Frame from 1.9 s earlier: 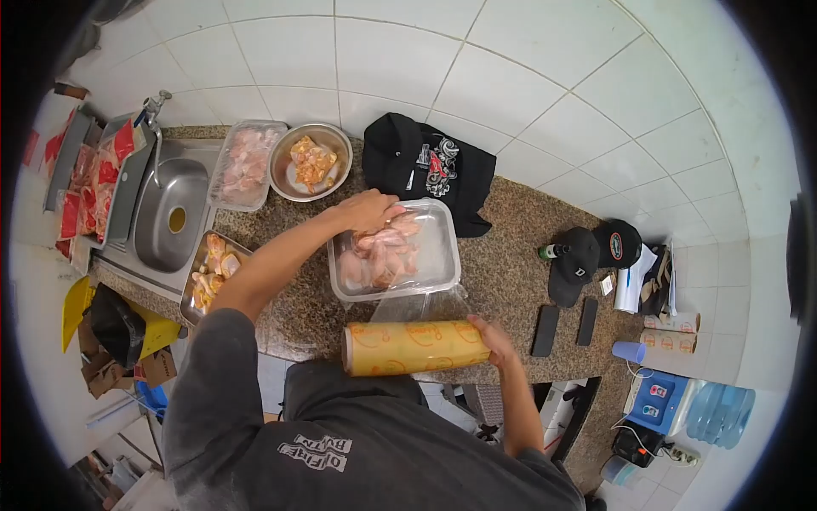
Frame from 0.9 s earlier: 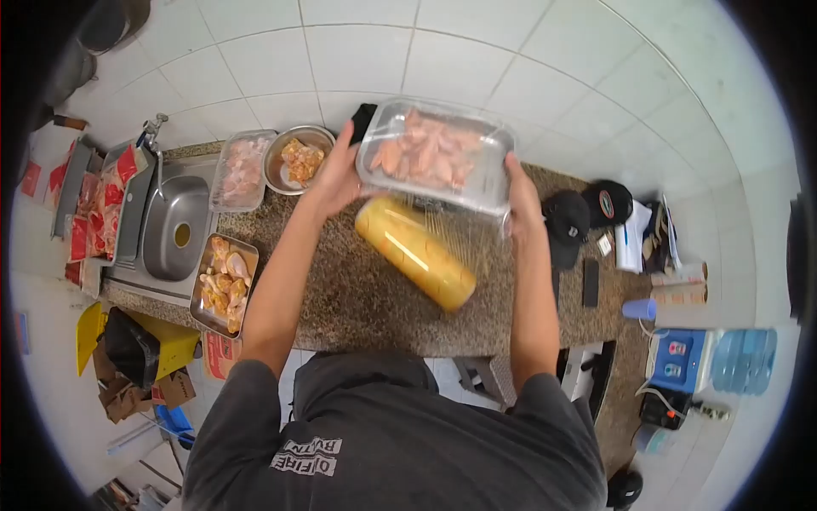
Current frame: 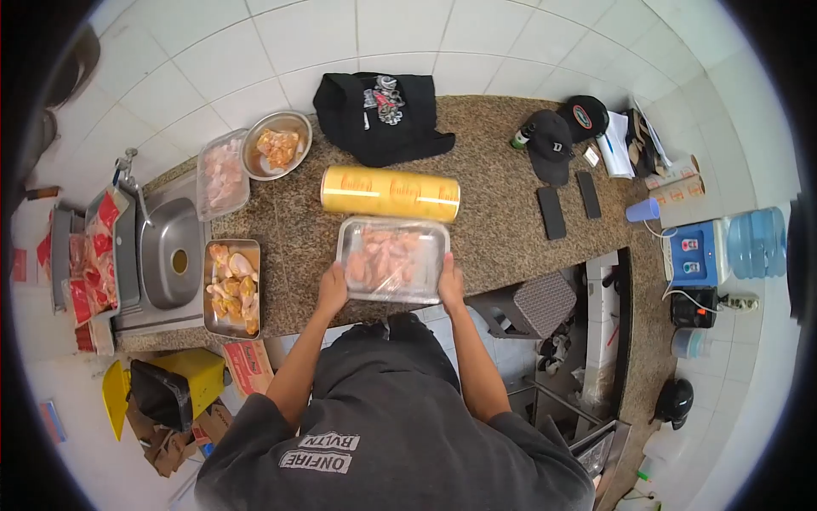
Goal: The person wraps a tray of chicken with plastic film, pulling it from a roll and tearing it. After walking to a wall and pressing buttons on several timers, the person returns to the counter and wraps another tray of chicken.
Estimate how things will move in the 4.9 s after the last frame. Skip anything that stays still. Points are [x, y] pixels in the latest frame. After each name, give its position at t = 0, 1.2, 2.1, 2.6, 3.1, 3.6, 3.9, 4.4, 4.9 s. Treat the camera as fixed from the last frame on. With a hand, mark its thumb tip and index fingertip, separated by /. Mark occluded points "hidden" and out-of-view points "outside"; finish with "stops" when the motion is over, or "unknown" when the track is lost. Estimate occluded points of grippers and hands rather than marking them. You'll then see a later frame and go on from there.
metal tray of raw chicken wings: [393, 261] [386, 230] [387, 248] [374, 228] [370, 237] [377, 242] [380, 240] [335, 152] [393, 301]
yellow roll of plastic film: [391, 194] [365, 75] [289, 151] [308, 259] [279, 299] [346, 303] [367, 264] stops
left hand: [337, 258]/[345, 267] [322, 140]/[331, 149] [405, 266]/[407, 215] [370, 285]/[372, 257] [341, 234]/[324, 209] [361, 230]/[336, 203] [338, 256]/[334, 267] [252, 179]/[267, 195] [329, 308]/[342, 318]
right hand: [450, 249]/[438, 262] [451, 134]/[443, 144] [465, 192]/[446, 199] [451, 264]/[438, 274] [448, 252]/[438, 269] [442, 250]/[457, 254] [425, 197]/[433, 200] [383, 84]/[384, 110] [434, 252]/[435, 265]

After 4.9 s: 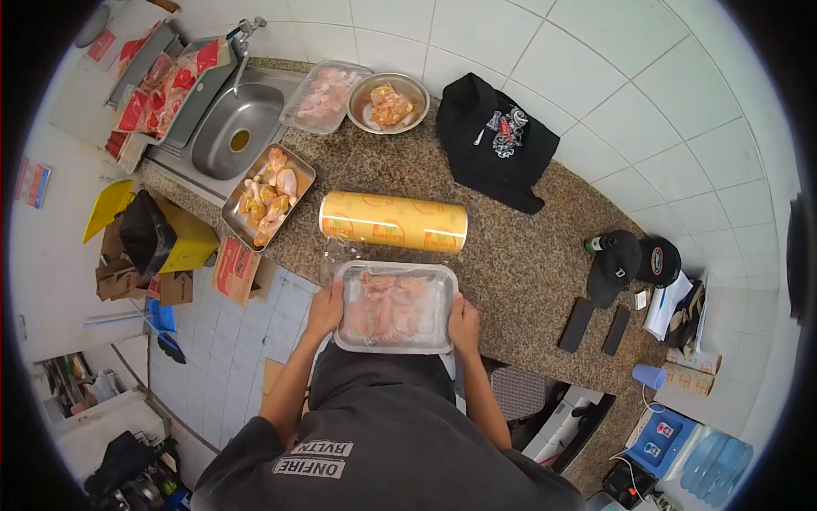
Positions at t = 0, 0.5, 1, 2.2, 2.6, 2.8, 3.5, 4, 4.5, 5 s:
metal tray of raw chicken wings: [394, 307] [391, 272] [389, 271] [401, 258] [400, 272] [397, 276] [386, 292] stops
yellow roll of plastic film: [393, 222] [393, 222] [388, 159] [355, 289] [372, 310] [367, 323] [371, 360] [383, 342] [384, 357] [441, 409]
left hand: [337, 274]/[342, 289] [340, 230]/[339, 244] [347, 135]/[352, 153] [410, 241]/[405, 229] [409, 239]/[393, 230] [409, 239]/[389, 231] [411, 257]/[391, 242] stops
right hand: [459, 291]/[451, 302] [448, 265]/[448, 274] [469, 159]/[463, 171] [454, 289]/[438, 296] [448, 333]/[433, 339] [435, 352]/[424, 352] [394, 378]/[396, 368] [411, 336]/[408, 343] [405, 368]/[396, 360] [441, 435]/[435, 427]

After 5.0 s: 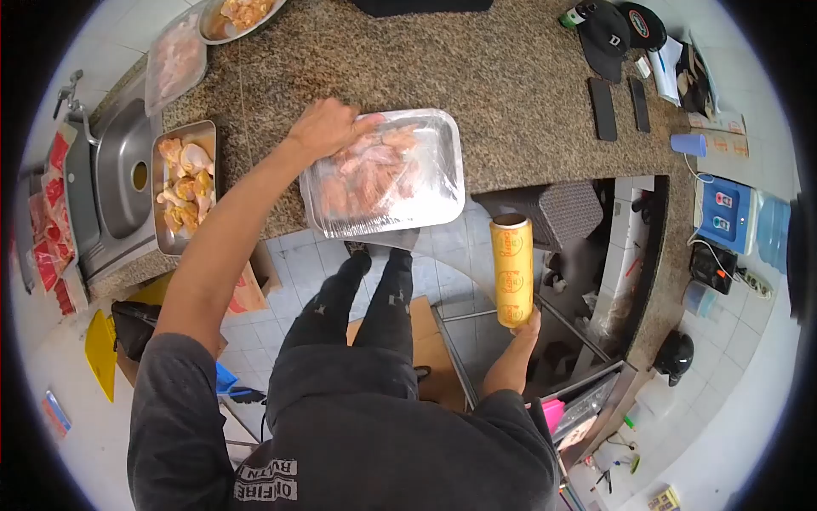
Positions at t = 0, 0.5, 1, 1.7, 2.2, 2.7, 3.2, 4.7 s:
metal tray of raw chicken wings: [383, 174] [384, 169] [379, 159] [352, 149] [362, 162] stops
yellow roll of plastic film: [513, 270] [560, 291] [672, 387] [752, 372] [615, 73] [548, 14] stops
twisted strip of clear plastic film: hidden hidden hidden [454, 173] [448, 180] [430, 203] [425, 210] [416, 219]
left hand: [380, 116]/[345, 127] [372, 117]/[337, 132] [367, 113]/[337, 127] [295, 117]/[281, 136] [391, 193]/[400, 204] [413, 250]/[422, 253] [445, 242]/[445, 238] [408, 213]/[407, 212]
right hand: [529, 297]/[519, 291] [588, 316]/[577, 307] [721, 389]/[713, 390] unknown

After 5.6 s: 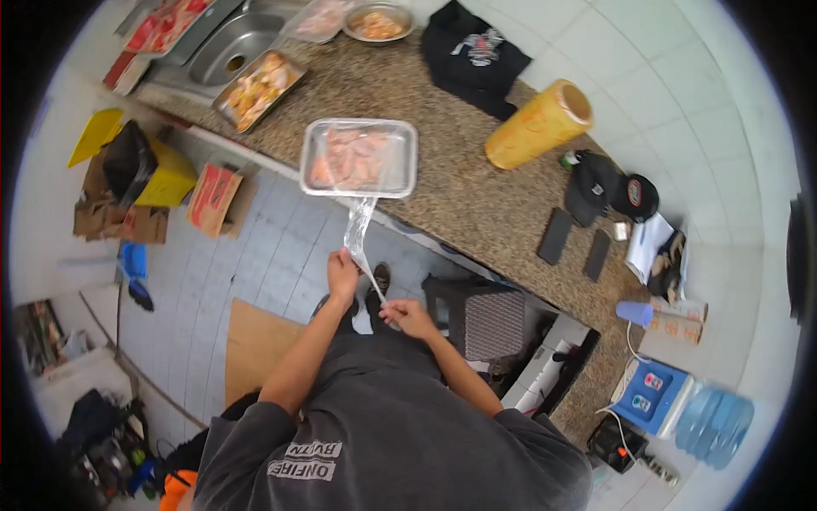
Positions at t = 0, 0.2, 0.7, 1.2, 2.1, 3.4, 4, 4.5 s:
metal tray of raw chicken wings: [359, 158] [359, 158] [359, 158] [359, 158] [359, 158] [363, 163] [376, 164] [373, 147]
twisted strip of clear plastic film: [365, 266] [379, 265] [394, 299] [381, 296] [365, 218] [353, 220] [344, 247] [359, 230]
left hand: [350, 243]/[355, 250] [390, 274]/[380, 275] [369, 325]/[391, 337] [357, 286]/[372, 283] [358, 243]/[349, 248] [334, 181]/[344, 193] [348, 184]/[354, 189] [352, 187]/[343, 145]
right hand: [386, 308]/[382, 304] [389, 318]/[388, 318] [386, 333]/[383, 330] [371, 349]/[375, 349] [366, 201]/[359, 212] [370, 216]/[366, 222] [363, 235]/[357, 242] [353, 228]/[350, 237]

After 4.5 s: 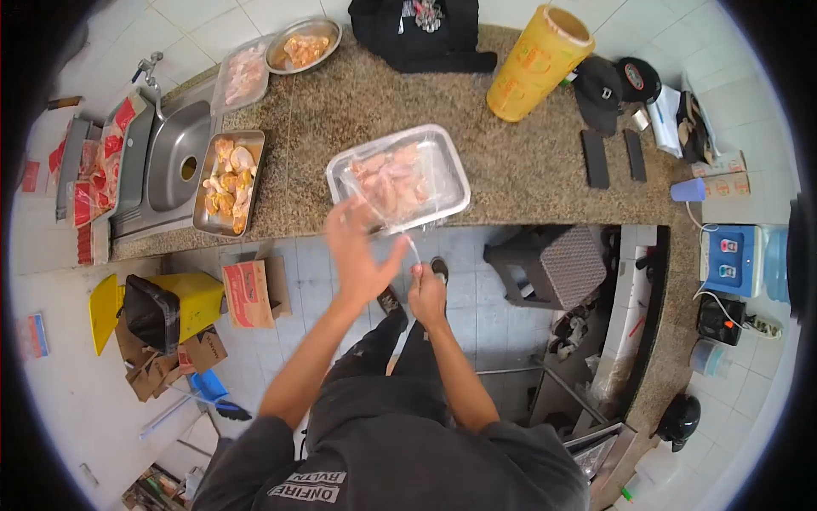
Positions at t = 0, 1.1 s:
twisted strip of clear plastic film: [415, 255] [527, 377]
left hand: [402, 234]/[365, 195] [432, 209]/[433, 157]
right hand: [415, 262]/[415, 271] [533, 365]/[534, 373]

